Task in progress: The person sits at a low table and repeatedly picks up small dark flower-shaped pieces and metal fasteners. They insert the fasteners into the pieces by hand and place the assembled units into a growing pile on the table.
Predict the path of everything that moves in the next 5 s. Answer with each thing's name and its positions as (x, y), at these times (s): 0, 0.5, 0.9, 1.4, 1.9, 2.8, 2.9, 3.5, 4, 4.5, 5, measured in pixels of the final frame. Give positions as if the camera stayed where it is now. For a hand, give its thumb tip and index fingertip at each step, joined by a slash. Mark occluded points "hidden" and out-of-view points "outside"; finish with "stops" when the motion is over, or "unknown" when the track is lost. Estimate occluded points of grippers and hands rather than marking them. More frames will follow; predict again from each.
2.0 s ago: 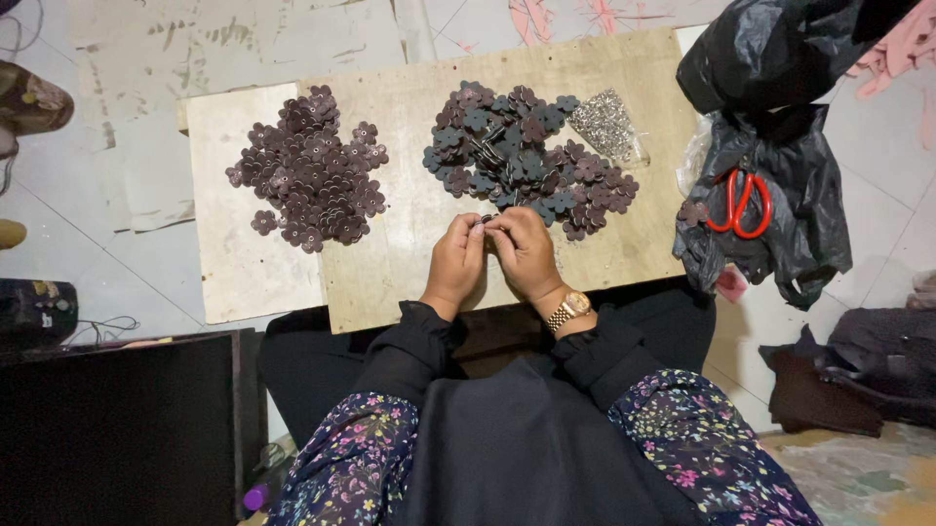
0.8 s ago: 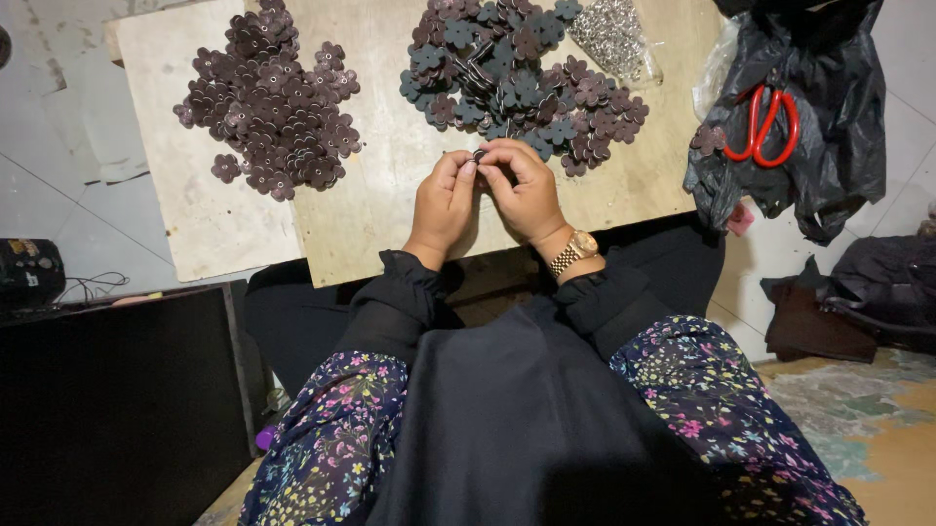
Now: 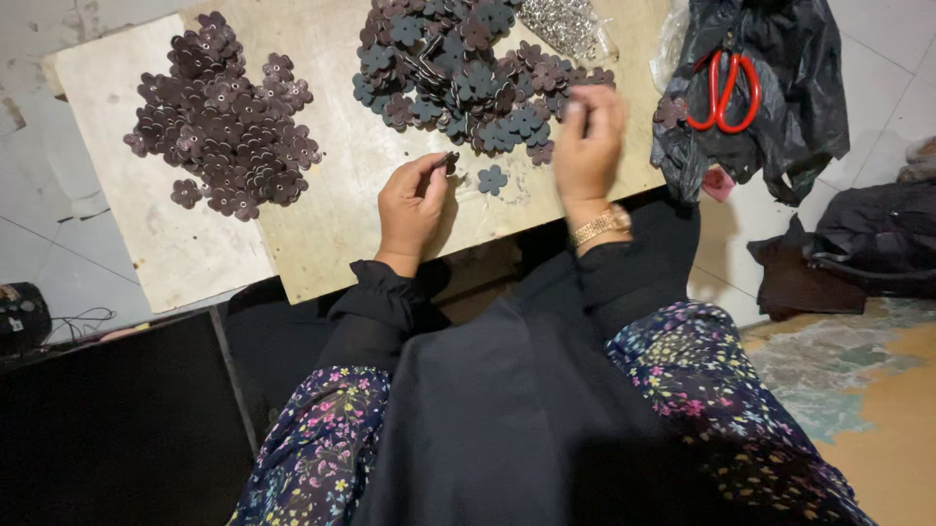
brown flower piece: (450, 162) (432, 167) (355, 176) (255, 184) hidden hidden hidden hidden hidden hidden hidden
brown flower piece: hidden hidden hidden hidden hidden hidden hidden (461, 178) (443, 162) stops
clear bag of metal fasteners: (565, 23) (565, 23) (565, 23) (565, 23) (560, 14) (564, 7) (545, 37) stops
left hand: (440, 171)/(439, 159) (423, 173)/(424, 163) (352, 184)/(349, 174) (267, 189)/(248, 179) (403, 147)/(392, 122) (436, 169)/(439, 155) (442, 184)/(441, 175) (463, 196)/(450, 167) (445, 185)/(442, 177) (438, 175)/(443, 167) (440, 176)/(447, 168)
right hand: (575, 107)/(572, 96) (562, 123)/(561, 111) (583, 104)/(585, 85) (583, 45)/(594, 33) (588, 53)/(594, 43) (605, 53)/(613, 50) (598, 68)/(605, 63) (488, 160)/(483, 152) (475, 169)/(476, 160) (456, 182)/(448, 169) (451, 172)/(454, 165)

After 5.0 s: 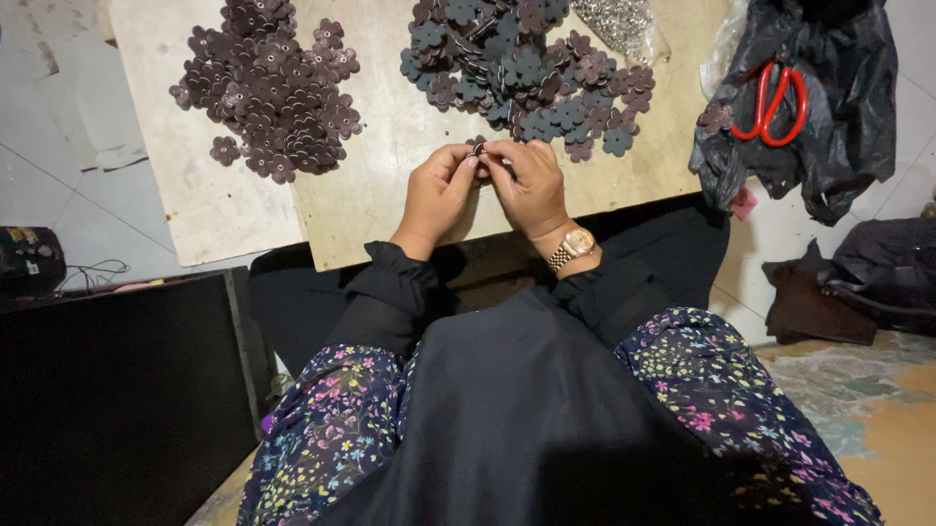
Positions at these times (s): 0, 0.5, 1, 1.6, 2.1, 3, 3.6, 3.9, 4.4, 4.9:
brown flower piece: (478, 150) (475, 146) (480, 155) (480, 160) (477, 150) (482, 153) (478, 152) (477, 152) (473, 153) (446, 139)
left hand: (473, 162)/(480, 154) (468, 162)/(472, 153) (474, 163)/(477, 159) (471, 162)/(477, 161) (465, 158)/(474, 158) (473, 161)/(477, 158) (467, 157)/(474, 163) (464, 152)/(473, 157) (459, 153)/(472, 162) (443, 145)/(445, 139)
right hand: (486, 157)/(490, 151) (488, 164)/(485, 154) (490, 164)/(494, 164) (486, 166)/(492, 162) (490, 166)/(492, 160) (487, 168)/(492, 162) (490, 165)/(496, 158) (495, 166)/(493, 156) (475, 174)/(484, 154) (533, 151)/(526, 144)

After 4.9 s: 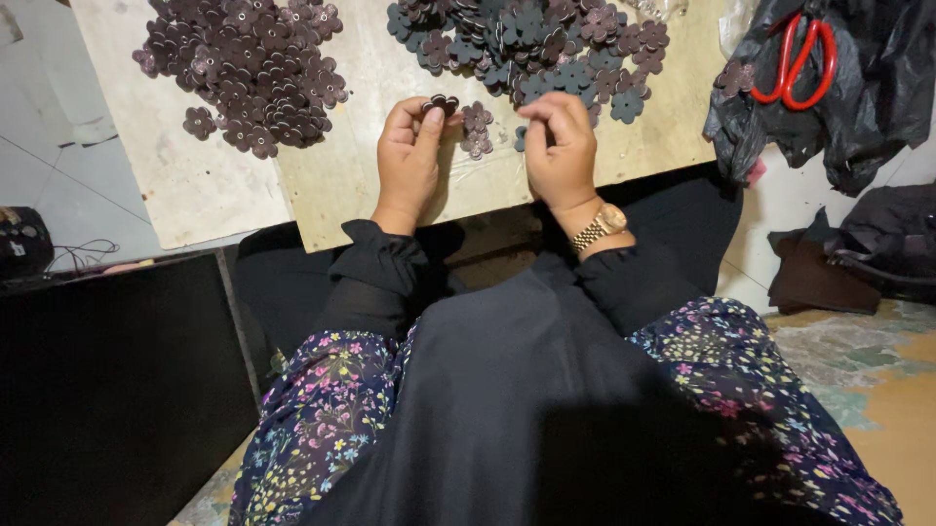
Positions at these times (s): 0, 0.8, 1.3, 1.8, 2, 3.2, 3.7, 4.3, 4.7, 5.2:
brown flower piece: (440, 107) (455, 107) (464, 117) (464, 115) (464, 112) (466, 117) (469, 125) (332, 123) hidden hidden
dark teal flower piece: hidden hidden hidden hidden hidden hidden hidden (571, 89) (604, 86) (635, 79)
left hand: (437, 113)/(439, 107) (445, 119)/(447, 107) (464, 131)/(467, 119) (455, 125)/(458, 112) (456, 128)/(457, 113) (456, 127)/(461, 117) (463, 133)/(464, 122) (328, 128)/(331, 112) (286, 119)/(253, 97) (436, 154)/(426, 129)
right hand: (534, 118)/(526, 111) (526, 159)/(534, 155) (480, 114)/(486, 109) (478, 126)/(485, 120) (473, 133)/(476, 123) (477, 127)/(483, 109) (481, 128)/(478, 117) (560, 96)/(573, 71) (594, 89)/(601, 77) (632, 76)/(640, 60)

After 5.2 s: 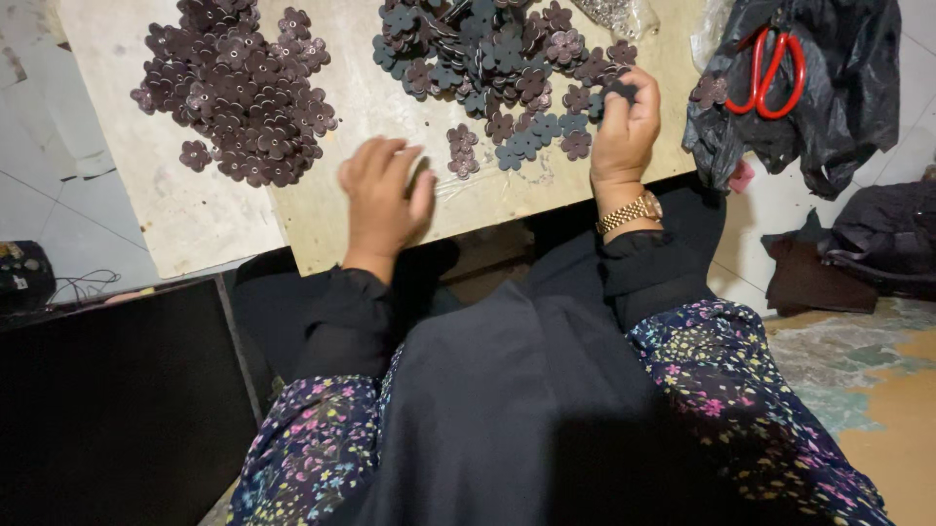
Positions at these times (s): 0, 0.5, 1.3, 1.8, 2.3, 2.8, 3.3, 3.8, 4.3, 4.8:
brown flower piece: (464, 164) (453, 148) (455, 143) (457, 139) (457, 129) (460, 127) (470, 128) stops
clear bag of metal fasteners: (617, 15) (617, 15) (617, 15) (617, 15) (617, 15) outside outside outside (606, 0) (607, 4)
left hand: (426, 175)/(415, 151) (467, 144)/(459, 126) (471, 141)/(458, 126) (469, 146)/(456, 129) (464, 146)/(450, 123) (465, 146)/(454, 115) (467, 144)/(464, 128) (460, 132)/(461, 116) stops
right hand: (613, 92)/(619, 77) (616, 64)/(617, 52) (648, 21)/(645, 9) (648, 23)/(650, 20) (629, 27)/(633, 12) (596, 21)/outside (604, 22)/outside (635, 11)/outside (648, 26)/(648, 15) (635, 60)/(632, 48)

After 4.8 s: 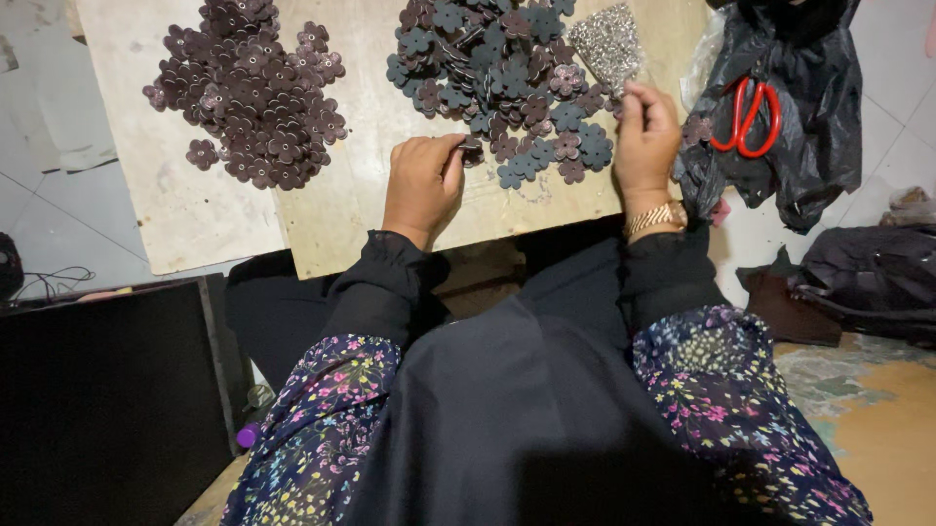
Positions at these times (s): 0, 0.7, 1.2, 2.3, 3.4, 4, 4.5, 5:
right hand: (629, 96)/(626, 86) (513, 140)/(512, 133) (541, 157)/(535, 145) (606, 68)/(623, 49) (626, 83)/(606, 50) (632, 48)/(631, 38) (633, 93)/(634, 79) (554, 161)/(538, 139)

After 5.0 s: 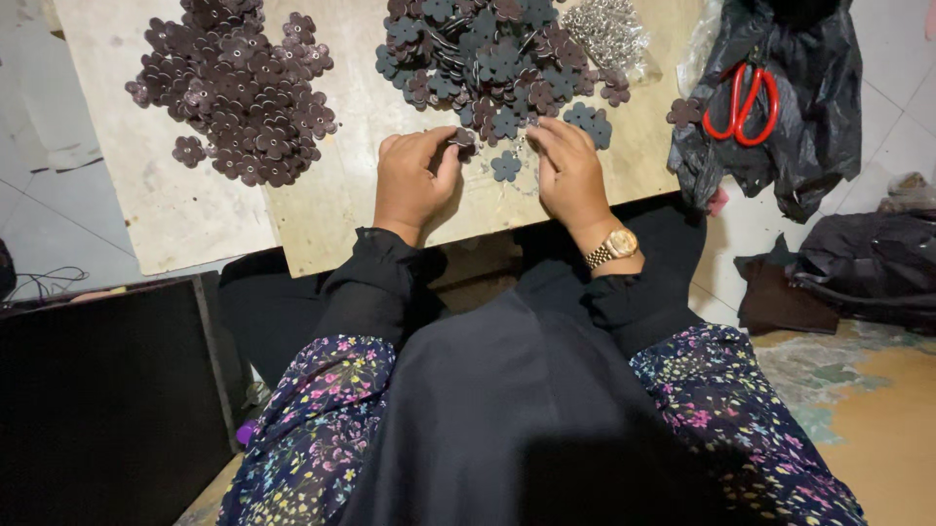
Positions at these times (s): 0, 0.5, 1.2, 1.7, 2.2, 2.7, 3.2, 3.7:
brown flower piece: (462, 137) (452, 129) (448, 128) (430, 122) (442, 157) (447, 162) (454, 173) (408, 166)
left hand: (453, 148)/(451, 131) (447, 141)/(447, 125) (441, 135)/(442, 118) (424, 133)/(413, 110) (433, 172)/(436, 162) (438, 175)/(444, 169) (440, 180)/(446, 172) (397, 171)/(401, 162)
right hand: (550, 152)/(533, 130) (554, 139)/(553, 133) (470, 161)/(483, 132) (475, 149)/(481, 146) (448, 177)/(442, 167) (454, 175)/(459, 168) (457, 176)/(465, 164) (532, 148)/(529, 138)

